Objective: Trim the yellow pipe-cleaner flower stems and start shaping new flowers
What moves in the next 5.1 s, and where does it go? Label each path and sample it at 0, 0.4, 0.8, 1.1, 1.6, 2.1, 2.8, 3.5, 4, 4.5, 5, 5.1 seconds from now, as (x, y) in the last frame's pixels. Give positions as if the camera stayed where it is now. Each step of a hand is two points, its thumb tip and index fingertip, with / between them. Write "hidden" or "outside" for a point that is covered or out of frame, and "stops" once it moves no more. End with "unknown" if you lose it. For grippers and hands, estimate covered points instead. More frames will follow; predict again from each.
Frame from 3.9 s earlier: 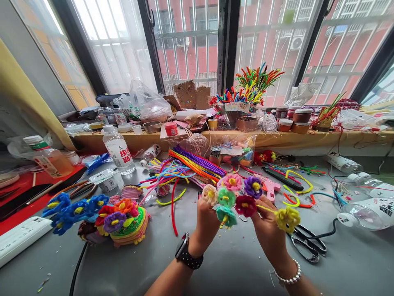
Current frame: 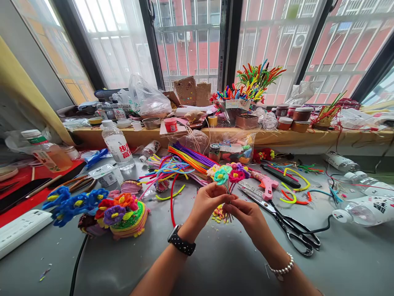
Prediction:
bouquet of multicolored pipe-cleaner flowers: (227, 179) (227, 180) (241, 194) (240, 195) (237, 205) (240, 215) (237, 195) (178, 167) (172, 164) (171, 160) (214, 196) (218, 198)
left hand: (234, 196)/(230, 199) (231, 195)/(232, 202) (237, 213)/(238, 219) (237, 217)/(239, 220) (230, 206)/(229, 210) (231, 204)/(229, 212) (233, 215)/(233, 217) (175, 176)/(175, 179) (163, 175)/(165, 180) (181, 173)/(180, 175) (211, 195)/(207, 199) (214, 198)/(210, 203)
right hand: (226, 205)/(224, 215) (227, 209)/(222, 214) (233, 204)/(231, 205) (233, 202)/(232, 206) (236, 205)/(233, 206) (237, 210)/(240, 212) (230, 202)/(230, 209) (199, 220)/(193, 218) (176, 216)/(176, 213) (205, 180)/(204, 180) (207, 197)/(204, 199) (210, 199)/(206, 198)

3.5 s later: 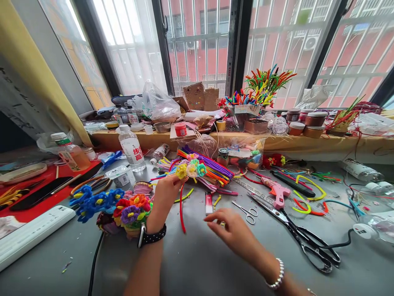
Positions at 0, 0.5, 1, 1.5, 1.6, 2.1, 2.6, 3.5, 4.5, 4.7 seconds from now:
bouquet of multicolored pipe-cleaner flowers: (188, 170) (182, 167) (182, 164) (224, 200) (228, 203) (193, 166) (202, 171) (229, 181) (227, 216) (224, 211)
left hand: (186, 179)/(185, 182) (174, 178)/(176, 183) (192, 176)/(190, 178) (221, 199)/(218, 203) (224, 202)/(220, 207) (187, 176)/(188, 178) (204, 186)/(203, 187) (189, 198)/(187, 201) (221, 214)/(219, 220) (219, 212)/(216, 219)
right hand: (209, 224)/(203, 222) (185, 219)/(185, 215) (215, 184)/(213, 184) (217, 201)/(214, 203) (219, 204)/(216, 202) (194, 225)/(190, 224) (201, 202)/(200, 198) (220, 199)/(218, 208) unknown

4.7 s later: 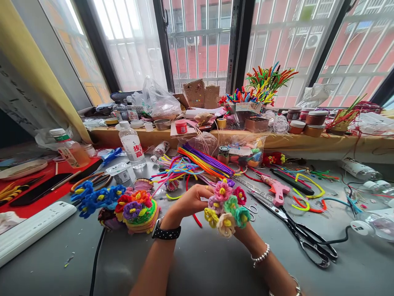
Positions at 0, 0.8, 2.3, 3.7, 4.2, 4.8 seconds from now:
bouquet of multicolored pipe-cleaner flowers: (226, 208) (212, 217) (202, 198) (173, 215) stops
left hand: (221, 209)/(218, 216) (209, 211)/(202, 220) (188, 193)/(190, 201) (177, 197)/(178, 199) (172, 199)/(174, 198) unknown

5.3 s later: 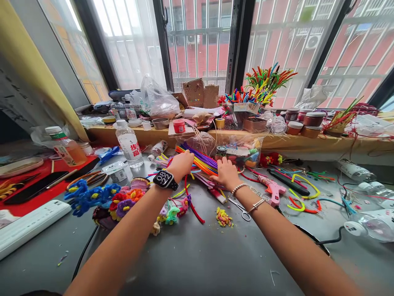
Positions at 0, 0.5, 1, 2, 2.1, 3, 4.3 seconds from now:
bundle of purple, orange and dark pipe cleaners: (202, 161) (201, 158) (200, 155) (203, 158) (203, 158) (212, 163) (197, 158)
bundle of pastel and yellow pipe cleaners: (201, 178) (201, 178) (201, 178) (204, 175) (204, 175) (202, 167) (196, 166)
left hand: (187, 168)/(191, 161) (184, 158)/(185, 159) (178, 151)/(179, 153) (205, 173)/(208, 171) (203, 174)/(207, 170) (197, 166)/(203, 161) (200, 170)/(200, 163)
right hand: (211, 176)/(218, 165) (216, 168)/(219, 163) (219, 160)/(222, 161) (223, 170)/(226, 167) (223, 169)/(225, 166) (220, 187)/(221, 189) (200, 171)/(202, 169)

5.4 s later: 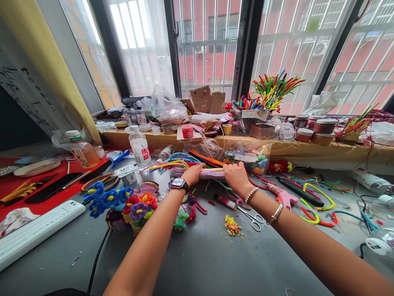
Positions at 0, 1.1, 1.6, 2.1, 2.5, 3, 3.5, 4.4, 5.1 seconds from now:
bundle of purple, orange and dark pipe cleaners: (208, 160) (217, 163) (230, 175) (224, 171) (221, 168) (229, 173) (227, 176) stops
bundle of pastel and yellow pipe cleaners: (212, 173) (226, 174) (224, 165) (209, 140) (207, 133) (232, 155) (233, 158) (251, 156) (253, 160)
left hand: (197, 175)/(206, 166) (218, 178)/(219, 174) (219, 169)/(216, 165) (208, 151)/(206, 141) (208, 142)/(204, 131) (220, 159)/(220, 153) (196, 161)/(194, 159) (205, 158)/(205, 155) (207, 163)/(203, 162)
right hand: (227, 170)/(227, 171) (237, 178)/(236, 171) (240, 184)/(241, 181) (238, 185)/(239, 184) (223, 180)/(226, 169) (210, 163)/(212, 157) (227, 160)/(231, 157) (242, 159)/(243, 157) (247, 162)/(249, 159)

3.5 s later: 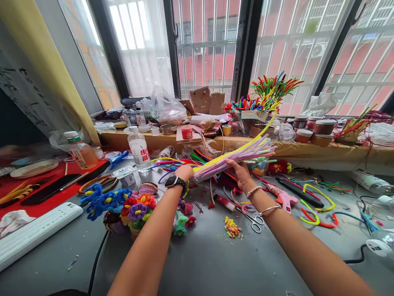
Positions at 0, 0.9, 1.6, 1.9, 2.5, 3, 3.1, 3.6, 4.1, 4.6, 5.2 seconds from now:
bundle of pastel and yellow pipe cleaners: (233, 159) (251, 157) (253, 161) (255, 162) (261, 171) (265, 170) stops
left hand: (196, 162)/(194, 160) (204, 159)/(205, 155) (207, 164)/(202, 163) (207, 165)/(203, 162) (206, 163)/(207, 163) (212, 165)/(212, 165) (210, 161)/(210, 161) (212, 159)/(210, 164) (218, 169)/(213, 170) (211, 165)/(209, 165) (221, 164)/(217, 161)
right hand: (227, 161)/(231, 157) (241, 160)/(243, 158) (247, 163)/(249, 160) (248, 164)/(251, 160) (254, 171)/(258, 166) (264, 171)/(267, 169) (264, 171)/(266, 167) (260, 172)/(261, 168) (261, 171)/(263, 167) (258, 171)/(262, 168) (257, 172)/(260, 166)

